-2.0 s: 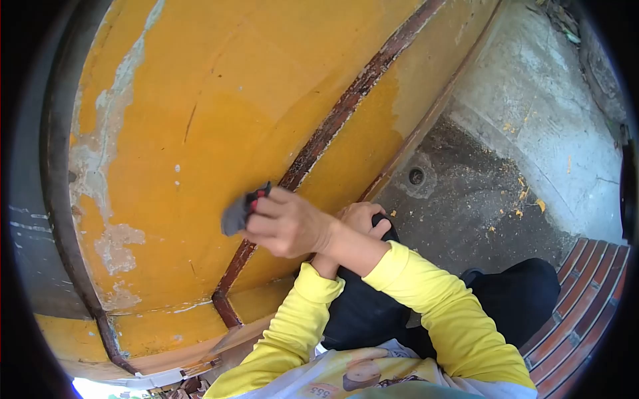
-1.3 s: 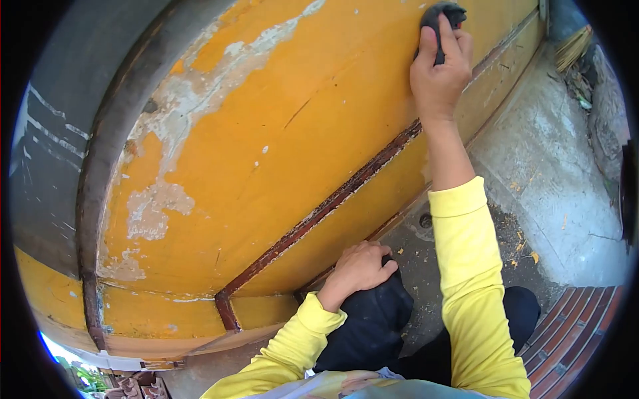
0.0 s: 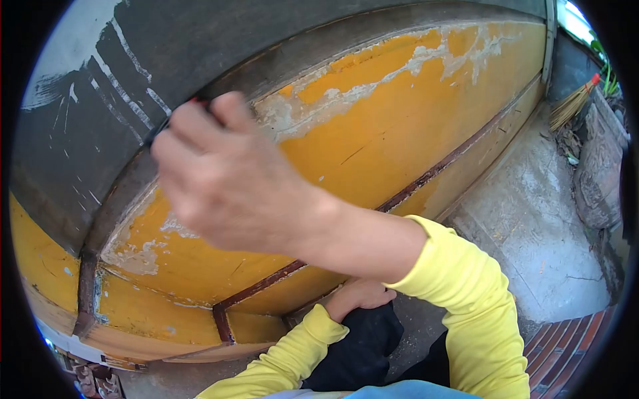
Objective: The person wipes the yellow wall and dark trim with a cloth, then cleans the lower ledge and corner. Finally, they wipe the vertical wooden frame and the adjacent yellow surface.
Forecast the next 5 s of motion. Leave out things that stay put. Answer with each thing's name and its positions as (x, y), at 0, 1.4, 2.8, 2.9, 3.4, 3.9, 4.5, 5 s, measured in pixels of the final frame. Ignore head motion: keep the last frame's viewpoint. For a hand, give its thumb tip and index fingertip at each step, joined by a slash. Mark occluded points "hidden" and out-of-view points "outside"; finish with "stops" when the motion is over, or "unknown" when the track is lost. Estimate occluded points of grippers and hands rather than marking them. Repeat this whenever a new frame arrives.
dark grey cloth with red stripe: (175, 118) (120, 190) (174, 295) (211, 302) (263, 239) (385, 169) (387, 191) (458, 183)
left hand: (396, 288)/(397, 281) (376, 303)/(370, 296) (366, 311)/(371, 295) (372, 308)/(377, 292) (357, 315)/(349, 313) (356, 326)/(351, 304) (341, 311)/(338, 293) (321, 276)/(319, 266)
right hand: (185, 186)/(198, 186) (149, 235)/(131, 222) (205, 306)/(183, 298) (242, 305)/(220, 299) (273, 256)/(263, 256) (383, 160)/(378, 137) (377, 212)/(369, 196) (455, 191)/(472, 177)

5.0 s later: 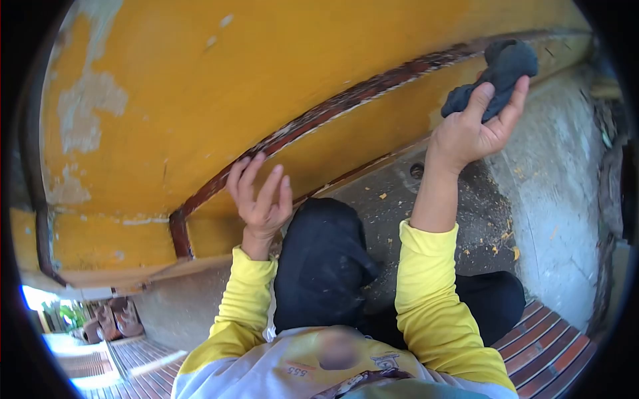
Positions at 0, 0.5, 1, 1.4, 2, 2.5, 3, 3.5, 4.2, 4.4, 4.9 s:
dark grey cloth with red stripe: (496, 76) (490, 100) (386, 126) (398, 149) (384, 162) (421, 146) (289, 209) (409, 156) (426, 141) (405, 152) (450, 130)
left hand: (283, 178)/(277, 165) (299, 165)/(277, 151) (302, 165)/(280, 151) (303, 165)/(281, 153) (306, 164)/(284, 152) (295, 165)/(271, 151) (299, 167)/(289, 150) (284, 175)/(284, 161) (332, 209)/(371, 199) (335, 199)/(370, 192) (320, 203)/(357, 193)
right hand: (491, 85)/(518, 76) (485, 105)/(505, 101) (373, 134)/(385, 130) (391, 147)/(400, 146) (377, 163)/(378, 160) (415, 143)/(419, 143) (292, 204)/(291, 201) (419, 151)/(425, 148) (408, 148)/(430, 140) (389, 159)/(412, 152) (435, 131)/(453, 130)

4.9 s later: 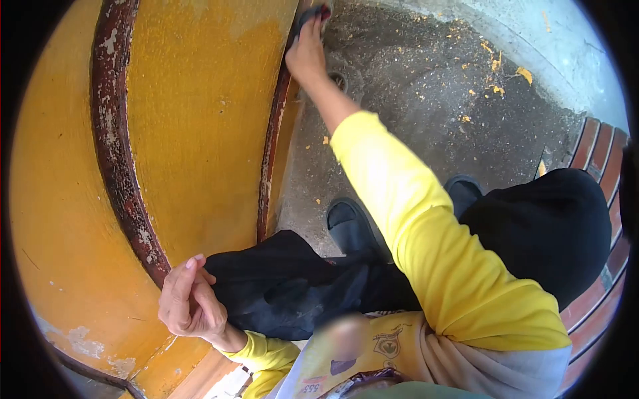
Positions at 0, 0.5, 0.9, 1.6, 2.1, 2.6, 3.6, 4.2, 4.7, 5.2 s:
dark grey cloth with red stripe: (310, 20) (295, 59) (286, 100) (284, 105) (295, 63) (270, 60) (263, 59) (268, 50) outside outside
left hand: (191, 278)/(189, 257) (198, 267)/(202, 248) (201, 262)/(206, 243) (205, 255)/(211, 235) (201, 268)/(204, 249) (208, 266)/(212, 247) (207, 274)/(206, 261) (183, 249)/(150, 220) (200, 246)/(153, 210) (205, 250)/(175, 217)
right hand: (296, 38)/(314, 16) (291, 89)/(293, 57) (281, 136)/(277, 107) (280, 143)/(274, 118) (283, 99)/(283, 67) (259, 104)/(258, 68) (246, 97)/(253, 59) (255, 86)/(258, 51) (198, 36)/outside (154, 49)/(122, 9)

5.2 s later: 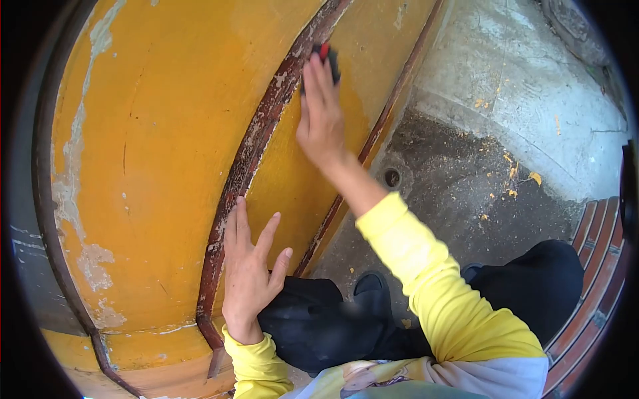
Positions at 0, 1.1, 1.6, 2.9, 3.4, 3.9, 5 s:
dark grey cloth with red stripe: (324, 63) (262, 136) (279, 98) (329, 174) (341, 185) (361, 155) (387, 127)
left hand: (284, 252)/(275, 219) (245, 248)/(243, 241) (241, 253)/(240, 249) (269, 243)/(267, 240) stops
right hand: (306, 104)/(304, 65) (254, 154)/(250, 120) (272, 141)/(262, 108) (310, 198)/(328, 174) (333, 186)/(351, 175) (358, 155)/(370, 146) (382, 126)/(394, 121)

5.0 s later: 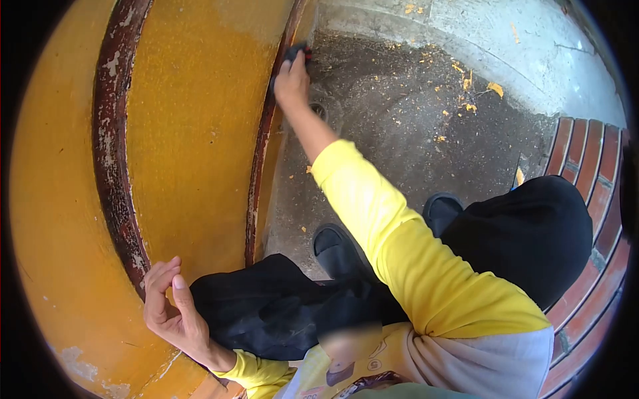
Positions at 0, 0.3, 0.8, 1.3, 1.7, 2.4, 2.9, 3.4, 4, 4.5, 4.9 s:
dark grey cloth with red stripe: (295, 58) (265, 186) (267, 165) (278, 101) (263, 166) (256, 250) (260, 206) (256, 256) (265, 169) (258, 212) (281, 87)
left hand: (176, 276)/(178, 269) (180, 275)/(181, 267) (176, 302)/(176, 291) (177, 310)/(176, 299) (178, 313)/(176, 303) (183, 344)/(183, 329) (187, 355)/(185, 337) (189, 357)/(186, 340) (187, 355)/(187, 336) (190, 340)/(189, 323) (191, 321)/(187, 308)
right hand: (286, 59)/(302, 49) (255, 200)/(267, 181) (255, 178)/(273, 156) (267, 112)/(281, 84) (253, 188)/(263, 159) (251, 266)/(260, 245) (250, 214)/(261, 195) (250, 268)/(259, 247) (253, 184)/(271, 158) (256, 232)/(254, 205) (273, 110)/(276, 79)

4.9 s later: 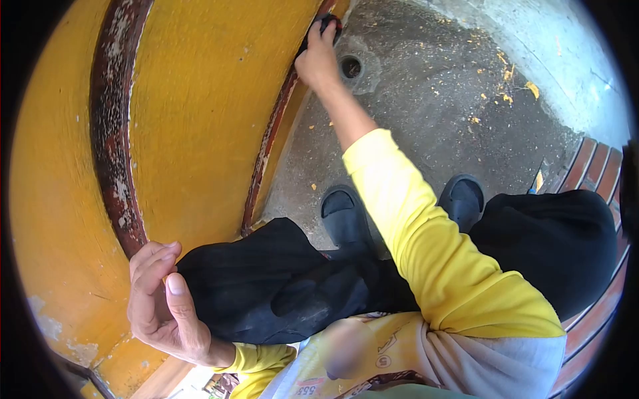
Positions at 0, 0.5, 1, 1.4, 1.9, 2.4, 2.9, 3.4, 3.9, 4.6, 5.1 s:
dark grey cloth with red stripe: (323, 29) (304, 72) (330, 19) outside (327, 27) (304, 70) (287, 116) (319, 39) (249, 213) (274, 161) (268, 229)
left hand: (174, 274)/(171, 254) (191, 224)/(186, 209) (203, 206)/(199, 193) (210, 199)/(203, 188) (209, 194)/(204, 183) (185, 239)/(184, 223) (187, 250)/(183, 229) (177, 276)/(171, 254) (183, 287)/(180, 259) (156, 360)/(153, 332) (162, 362)/(159, 335)
right hand: (310, 50)/(320, 20) (291, 96)/(298, 64) (311, 46)/(323, 16) (327, 17)/outside (312, 49)/(324, 18) (289, 95)/(302, 62) (270, 142)/(281, 111) (298, 61)/(315, 30) (252, 228)/(247, 212) (279, 154)/(249, 154) (265, 230)/(257, 229)

